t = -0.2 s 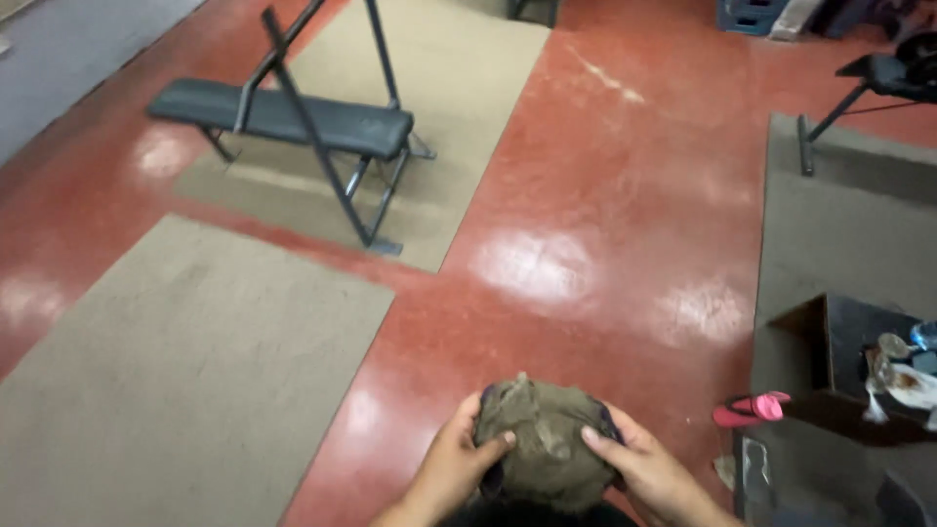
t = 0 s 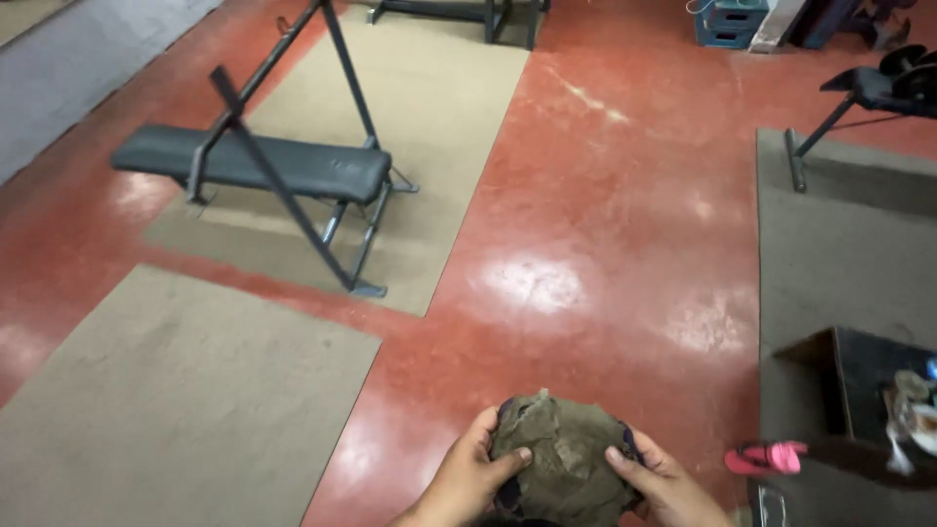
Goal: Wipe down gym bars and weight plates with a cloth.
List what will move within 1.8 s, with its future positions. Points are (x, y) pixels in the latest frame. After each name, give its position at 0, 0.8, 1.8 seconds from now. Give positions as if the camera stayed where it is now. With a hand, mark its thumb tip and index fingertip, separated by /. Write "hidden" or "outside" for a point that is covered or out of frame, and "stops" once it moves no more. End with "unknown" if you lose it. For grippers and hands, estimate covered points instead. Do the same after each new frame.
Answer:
olive green cloth: (562, 457) (542, 181) (543, 44)
left hand: (530, 456)/(531, 412) (514, 175)/(515, 165) (521, 42)/(523, 39)
right hand: (612, 456)/(595, 428) (573, 165)/(559, 169) (561, 37)/(557, 41)

